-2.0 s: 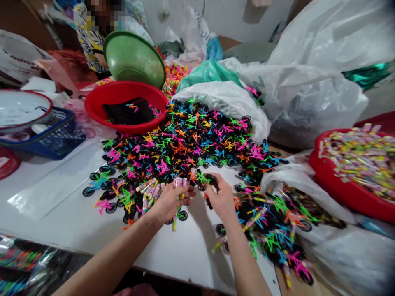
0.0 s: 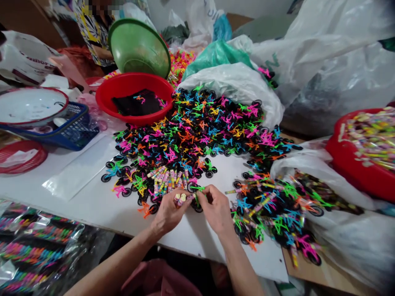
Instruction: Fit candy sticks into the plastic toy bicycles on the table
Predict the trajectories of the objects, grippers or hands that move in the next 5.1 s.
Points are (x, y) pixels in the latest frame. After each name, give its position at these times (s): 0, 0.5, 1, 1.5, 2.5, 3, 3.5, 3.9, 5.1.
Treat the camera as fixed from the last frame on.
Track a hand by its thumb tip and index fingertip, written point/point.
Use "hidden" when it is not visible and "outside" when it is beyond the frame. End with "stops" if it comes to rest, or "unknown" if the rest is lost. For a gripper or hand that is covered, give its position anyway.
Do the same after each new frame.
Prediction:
bunch of pastel candy sticks: (180, 199) (191, 193) (192, 184) (190, 190) (195, 194) (192, 179) (193, 168) (187, 174) (195, 187)
green toy bicycle: (209, 168) (208, 166) (204, 187) (205, 189) hidden hidden hidden hidden hidden
blue toy bicycle: hidden hidden hidden hidden hidden (217, 160) (209, 171) (204, 182) (282, 196)
left hand: (194, 200)/(194, 198) (202, 199)/(200, 191) (206, 189)/(206, 186) (204, 194)/(203, 192) (203, 197)/(203, 194) (201, 179)/(199, 178) (205, 169)/(201, 167) (199, 175)/(195, 172) (207, 191)/(206, 188)
right hand: (199, 192)/(203, 201) (218, 169)/(217, 162) (207, 190)/(200, 178) (215, 188)/(215, 191) (238, 157)/(240, 154) (217, 165)/(216, 156) (216, 169)/(211, 165) (204, 183)/(201, 185) (272, 182)/(274, 185)

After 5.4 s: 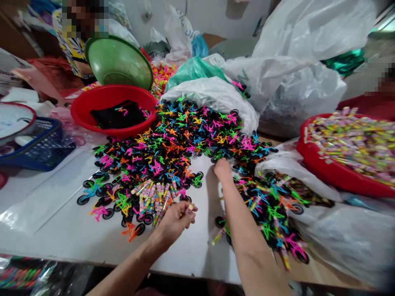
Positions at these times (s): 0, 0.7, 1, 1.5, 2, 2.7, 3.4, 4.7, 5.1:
bunch of pastel candy sticks: (189, 209) (184, 195) (197, 210) (186, 219) hidden hidden hidden hidden hidden
blue toy bicycle: (214, 174) (203, 192) (206, 212) (197, 220) hidden hidden hidden hidden hidden
green toy bicycle: (197, 179) (197, 179) (197, 179) (197, 179) (195, 180) (199, 193) (202, 206) stops
bunch of pastel candy sticks: hidden hidden hidden hidden hidden hidden hidden (136, 205) (141, 254)
left hand: (196, 212)/(194, 210) (187, 200)/(190, 196) (196, 212)/(197, 212) (197, 220)/(196, 223) (157, 193)/(161, 191) (161, 207)/(165, 201) (161, 192)/(163, 191) (142, 205)/(139, 201) (139, 262)/(143, 248)
right hand: (215, 162)/(218, 159) (201, 196)/(203, 201) (204, 209)/(208, 215) (202, 216)/(205, 225) (208, 180)/(199, 174) (185, 199)/(183, 194) (174, 189)/(173, 189) (166, 196)/(170, 197) (159, 193)/(163, 192)

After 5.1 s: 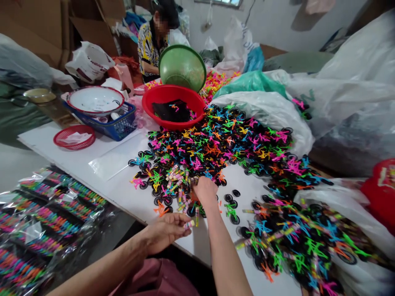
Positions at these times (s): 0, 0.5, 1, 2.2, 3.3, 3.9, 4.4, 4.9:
green toy bicycle: (231, 210) (231, 210) (231, 210) hidden hidden (212, 209) (216, 209) (243, 216)
bunch of pastel candy sticks: (188, 224) (184, 188) (204, 208) (199, 197) (203, 201) (204, 194) (202, 202) (206, 208)
left hand: (188, 229)/(189, 221) (191, 190)/(191, 187) (213, 205)/(213, 206) (211, 202)/(205, 204) (210, 204)/(210, 200) (219, 205)/(214, 195) (216, 209)/(213, 208) (216, 208)/(215, 206)
right hand: (196, 184)/(199, 184) (199, 190)/(200, 195) (220, 218)/(211, 202) (221, 199)/(219, 205) (246, 215)/(240, 208) (219, 210)/(214, 209) (223, 210)/(222, 216) (255, 216)/(253, 222)

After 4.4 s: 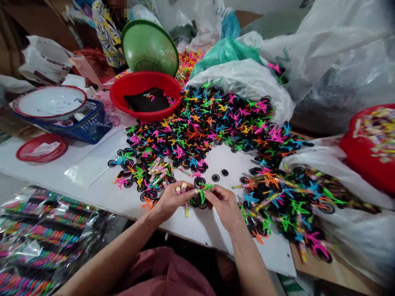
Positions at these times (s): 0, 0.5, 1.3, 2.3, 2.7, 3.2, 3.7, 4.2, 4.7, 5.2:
green toy bicycle: (202, 192) (228, 193) hidden hidden hidden hidden hidden hidden hidden hidden
bunch of pastel candy sticks: (181, 188) (187, 193) (188, 184) (188, 200) (186, 195) (185, 196) (185, 197) (185, 199) (184, 181) (172, 170)
orange toy bicycle: hidden hidden (201, 185) (202, 201) (221, 192) hidden hidden hidden hidden hidden
pink toy bicycle: hidden hidden hidden hidden hidden hidden hidden hidden (198, 181) (200, 166)
left hand: (195, 193)/(195, 192) (196, 192)/(197, 190) (199, 187)/(194, 190) (200, 201)/(198, 201) (196, 192)/(197, 189) (200, 224)/(208, 214) unknown
right hand: (202, 192)/(203, 198) (232, 191)/(233, 197) (209, 189)/(211, 179) (203, 196)/(204, 203) (226, 190)/(224, 196) (216, 180)/(212, 176) (204, 163)/(199, 166) (206, 147)/(206, 148) (206, 175)/(206, 171) (206, 167)/(206, 162)

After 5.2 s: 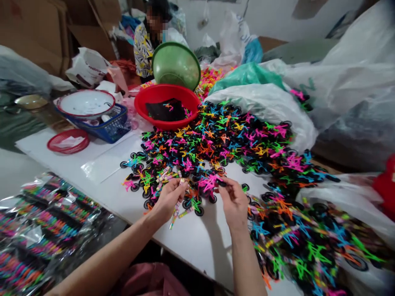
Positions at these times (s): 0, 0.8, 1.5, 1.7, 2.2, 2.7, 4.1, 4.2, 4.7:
bunch of pastel candy sticks: (181, 183) (189, 191) (194, 194) (198, 199) (203, 206) (201, 214) hidden hidden hidden
pink toy bicycle: (210, 184) (198, 202) (208, 209) (211, 214) (216, 211) (213, 220) hidden hidden hidden
left hand: (189, 183)/(189, 184) (198, 192)/(196, 196) (204, 201)/(199, 204) (208, 203)/(201, 208) (205, 207)/(208, 206) (208, 215)/(207, 213) (160, 173)/(164, 168) (161, 171)/(164, 168) (153, 175)/(161, 176)
right hand: (217, 186)/(216, 180) (210, 196)/(206, 190) (218, 214)/(212, 207) (213, 216)/(208, 214) (216, 210)/(214, 213) (215, 215)/(215, 220) (246, 199)/(247, 193) (200, 186)/(197, 180) (178, 182)/(174, 175)

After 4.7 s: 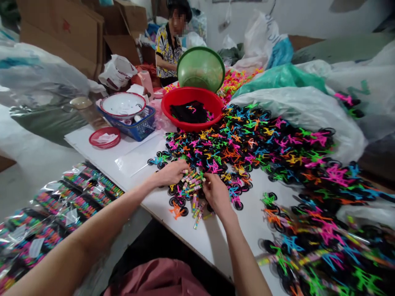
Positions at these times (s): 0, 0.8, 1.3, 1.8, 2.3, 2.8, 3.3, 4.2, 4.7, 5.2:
bunch of pastel candy sticks: (185, 172) (208, 168) (226, 204) (231, 209) (217, 180) (227, 199) (211, 206) (210, 207) (221, 216) (222, 210)
yellow toy bicycle: hidden hidden hidden hidden (232, 192) (237, 210) (246, 215) (235, 220) (245, 229) (294, 229)
left hand: (183, 173)/(191, 175) (214, 176)/(211, 177) (236, 210)/(233, 203) (245, 222)/(239, 209) (230, 187)/(227, 181) (240, 214)/(238, 207) (226, 216)/(223, 210) (229, 220)/(225, 214) (236, 227)/(235, 224) (234, 218)/(231, 216)
right hand: (206, 183)/(202, 175) (219, 190)/(218, 185) (242, 208)/(242, 209) (251, 179)/(252, 177) (239, 190)/(238, 193) (247, 216)/(241, 212) (248, 221)/(248, 214) (246, 219)/(243, 223) (248, 226)/(247, 229) (298, 233)/(293, 232)

